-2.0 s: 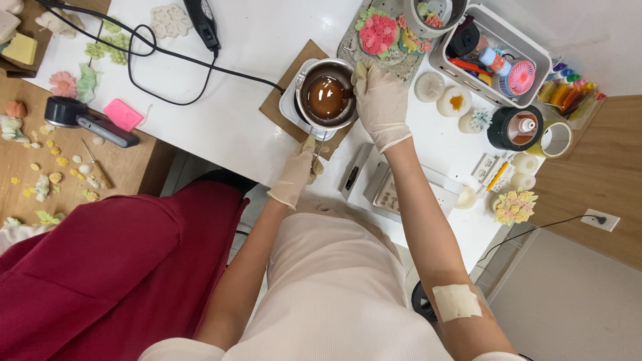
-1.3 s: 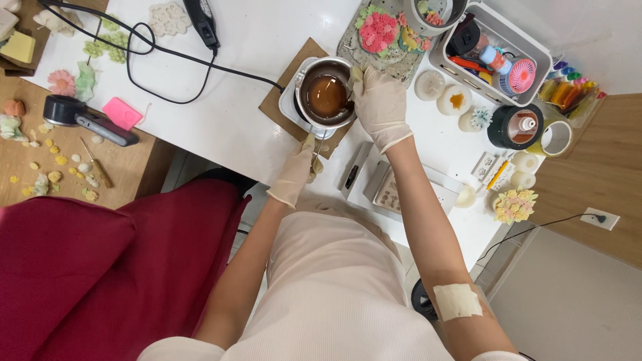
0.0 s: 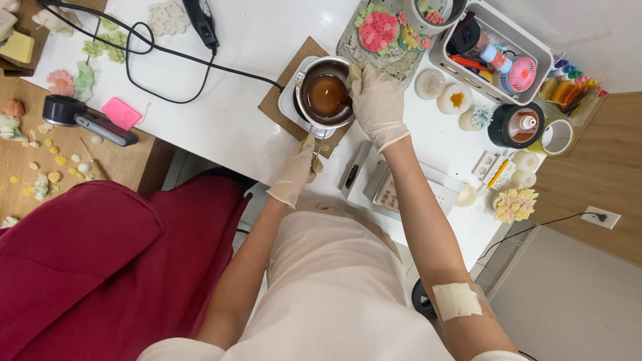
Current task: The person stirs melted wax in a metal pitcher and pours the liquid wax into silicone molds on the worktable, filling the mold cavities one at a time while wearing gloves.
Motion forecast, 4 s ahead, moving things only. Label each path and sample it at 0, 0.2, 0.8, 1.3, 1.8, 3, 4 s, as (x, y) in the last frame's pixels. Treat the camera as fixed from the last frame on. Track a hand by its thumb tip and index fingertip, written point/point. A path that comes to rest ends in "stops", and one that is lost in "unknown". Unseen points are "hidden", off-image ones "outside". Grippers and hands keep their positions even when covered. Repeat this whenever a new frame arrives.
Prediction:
steel pitcher with wire handle: (326, 93) (325, 93) (324, 92) (324, 93) (324, 91) (328, 102) (334, 114)
long gold spoon: (346, 99) (344, 96) (348, 96) (344, 86) (347, 93) (354, 105) hidden
left hand: (310, 137)/(325, 149) (309, 137)/(324, 149) (309, 136)/(323, 148) (310, 134)/(324, 150) (310, 134)/(325, 149) (312, 141)/(324, 156) (313, 154)/(324, 166)
right hand: (353, 70)/(362, 78) (350, 69)/(354, 80) (356, 69)/(366, 76) (355, 65)/(358, 76) (355, 65)/(361, 74) (360, 80)/(363, 74) (365, 98)/(369, 97)

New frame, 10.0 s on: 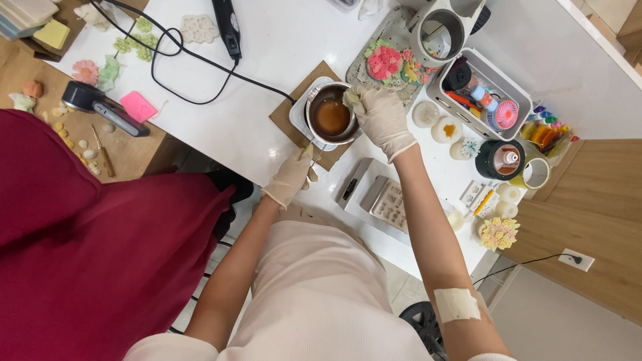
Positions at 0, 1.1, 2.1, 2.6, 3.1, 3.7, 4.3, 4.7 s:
long gold spoon: (349, 113) hidden hidden hidden hidden hidden (339, 93) (352, 99)
left hand: (312, 149)/(318, 157) (311, 151)/(316, 153) (307, 151)/(305, 154) (292, 156)/(284, 152) unknown
right hand: (352, 98)/(353, 97) (351, 98)/(360, 97) (354, 100)/(358, 99) (357, 98)/(359, 99) (353, 91)/(353, 98) (357, 83)/(355, 88) (340, 92)/(346, 100) (365, 86)/(357, 101)

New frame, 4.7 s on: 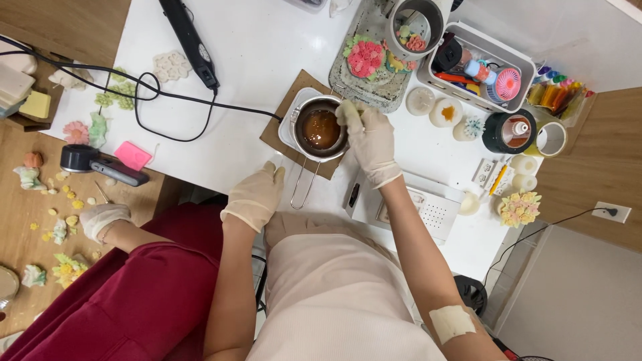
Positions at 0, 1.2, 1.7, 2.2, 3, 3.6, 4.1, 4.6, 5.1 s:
steel pitcher with wire handle: (321, 128) (344, 135) (434, 172) (465, 183) (450, 196) (449, 199) (411, 168) (395, 142) (377, 151)
long gold spoon: (333, 120) (386, 142) (501, 200) (483, 215) (461, 222) (459, 227) (424, 195) (411, 167) (392, 170)
white rectangular silicone mold: (384, 213) (384, 213) (384, 213) (384, 213) (436, 241) (431, 238) (420, 225) (422, 222) (430, 211)
white box with perforated top: (411, 206) (411, 206) (411, 206) (411, 206) (411, 206) (411, 206) (397, 218) (399, 219) (416, 207)
left hand: (280, 170)/(272, 174) (316, 170)/(324, 202) (400, 224)/(387, 241) (427, 237)/(418, 251) (417, 234)/(402, 254) (413, 235)/(397, 252) (379, 210)/(366, 230) (366, 191)/(356, 211) (351, 201)/(343, 221)
right hand: (343, 106)/(339, 120) (424, 140)/(402, 142) (563, 226)/(530, 213) (516, 236)/(522, 214) (435, 262)/(485, 256) (420, 251)/(485, 259) (404, 260)/(454, 222) (408, 248)/(425, 206) (422, 226)/(434, 188)

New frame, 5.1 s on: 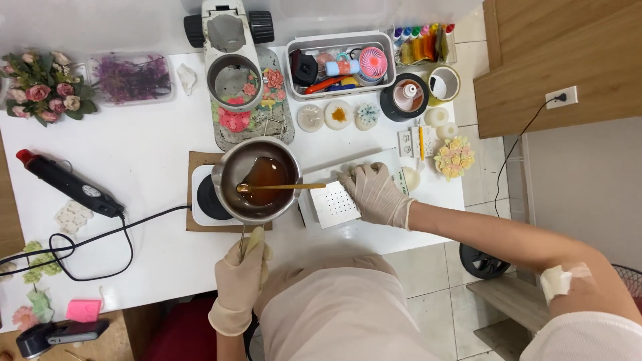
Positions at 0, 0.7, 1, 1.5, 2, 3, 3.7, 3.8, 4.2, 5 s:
steel pitcher with wire handle: (258, 180) (284, 172) (291, 167) (294, 169) (319, 153) (329, 154) (332, 157) (337, 156) (352, 149) (360, 148)
long gold spoon: (283, 187) (306, 181) (312, 178) (314, 180) (339, 167) (339, 166) (370, 164) (376, 162) (397, 152) (393, 149)
white rectangular silicone mold: (361, 186) (359, 167) (358, 158) (365, 157) (372, 156) (379, 154) stops
white box with perforated top: (350, 191) (347, 170) (347, 166) (346, 165) (355, 164) stops
left hand: (261, 235)/(267, 255) (284, 227)/(289, 247) (285, 226)/(290, 239) (287, 224)/(291, 244) (309, 201)/(309, 225) (322, 203)/(321, 221) (321, 207)/(318, 228) (326, 207)/(322, 226) (346, 204)/(344, 219) (354, 205)/(352, 214)
right hand: (356, 207)/(342, 171) (352, 199)/(338, 138) (337, 193)/(329, 145) (338, 190)/(330, 141) (366, 185)/(389, 130) (370, 169)/(358, 163) (406, 175)/(392, 172) (413, 171)/(398, 168) (435, 159)/(419, 159) (435, 148)/(417, 149)

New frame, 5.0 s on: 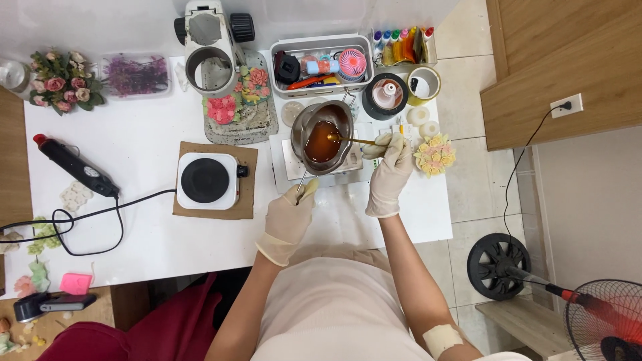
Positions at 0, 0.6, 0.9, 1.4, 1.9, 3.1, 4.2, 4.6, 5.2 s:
steel pitcher with wire handle: (322, 137) (320, 130) (321, 131) (308, 129) (307, 133) (316, 132) (310, 130) stops
long gold spoon: (358, 141) (363, 135) (364, 137) (378, 139) (376, 143) (359, 140) (378, 139) (376, 143) (368, 142)
left hand: (314, 191)/(314, 202) (312, 183)/(316, 188) (313, 183)/(317, 190) (305, 176)/(306, 193) (304, 178)/(306, 194) (309, 183)/(312, 192) (305, 179)/(308, 187) stops
right hand: (397, 141)/(382, 143) (407, 134)/(389, 135) (406, 135)/(389, 138) (418, 139)/(401, 140) (409, 143)/(396, 146) (395, 137)/(381, 140) (418, 137)/(401, 140) (412, 140)/(399, 143) (395, 144)/(386, 146)

